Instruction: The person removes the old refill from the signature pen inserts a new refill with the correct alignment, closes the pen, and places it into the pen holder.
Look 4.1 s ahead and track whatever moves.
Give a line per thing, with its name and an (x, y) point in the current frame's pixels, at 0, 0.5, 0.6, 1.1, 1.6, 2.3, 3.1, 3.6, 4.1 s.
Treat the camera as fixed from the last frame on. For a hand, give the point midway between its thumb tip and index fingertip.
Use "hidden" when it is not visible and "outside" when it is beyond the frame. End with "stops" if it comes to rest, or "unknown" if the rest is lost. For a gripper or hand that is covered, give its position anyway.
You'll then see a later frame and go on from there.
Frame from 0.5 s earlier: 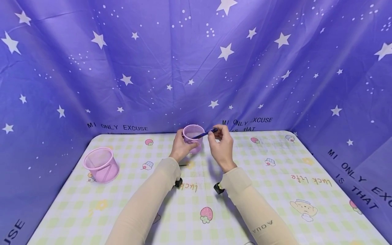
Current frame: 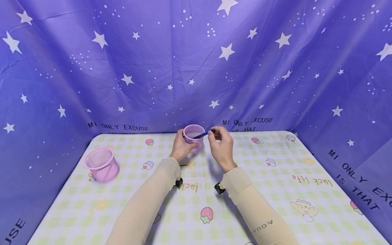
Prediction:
right hand: (215, 131) (213, 132) (213, 132) (212, 133) stops

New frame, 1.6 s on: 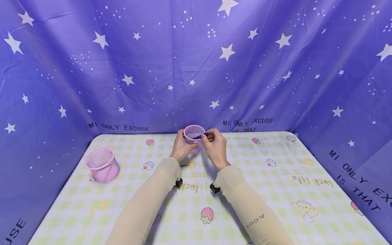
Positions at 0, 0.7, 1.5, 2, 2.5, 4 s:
left hand: (198, 138) (198, 138) (198, 138) (198, 138) (198, 138) (189, 139)
right hand: (210, 135) (209, 135) (209, 135) (208, 135) (210, 136) (212, 143)

